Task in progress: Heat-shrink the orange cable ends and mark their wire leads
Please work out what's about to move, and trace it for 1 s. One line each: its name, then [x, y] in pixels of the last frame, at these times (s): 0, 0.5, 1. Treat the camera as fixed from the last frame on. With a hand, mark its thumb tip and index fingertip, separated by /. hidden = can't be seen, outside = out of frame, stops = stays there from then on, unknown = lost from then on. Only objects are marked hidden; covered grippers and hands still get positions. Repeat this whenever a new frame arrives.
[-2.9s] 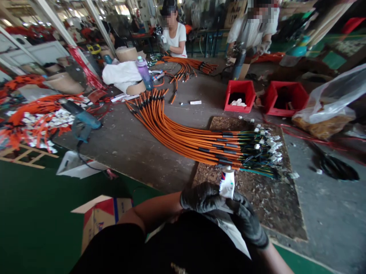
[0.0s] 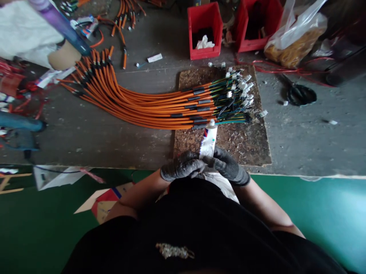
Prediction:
left hand: [205, 161]/[201, 174] [200, 165]/[203, 165] [202, 165]/[203, 165]
right hand: [203, 156]/[199, 160] [199, 158]/[200, 163] [206, 163]/[206, 171]

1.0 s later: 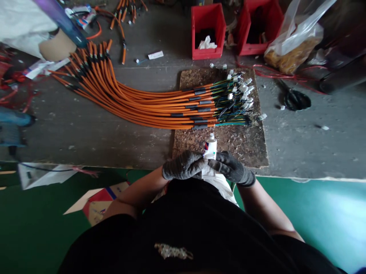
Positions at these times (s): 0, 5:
orange cable with wire leads: [150, 126] [155, 133]
left hand: [202, 166]/[203, 165] [194, 176]/[185, 124]

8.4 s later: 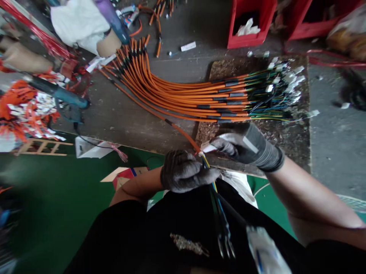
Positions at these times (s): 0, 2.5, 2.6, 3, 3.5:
white glue tube: [232, 141] hidden hidden [255, 145] [322, 130]
orange cable with wire leads: [177, 116] [187, 112] [188, 112] stops

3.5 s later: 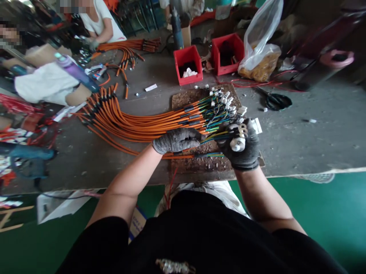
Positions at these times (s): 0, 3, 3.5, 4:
white glue tube: [245, 134] [209, 156] [199, 133] [221, 147]
orange cable with wire leads: [153, 142] [140, 145] [149, 147] [151, 155]
left hand: [200, 143]/[203, 142] [183, 144]/[177, 129] [177, 133]/[172, 127] [184, 125]/[180, 125]
right hand: [247, 117]/[223, 125] [195, 160]/[176, 137] [197, 127]/[179, 143] [204, 143]/[198, 137]

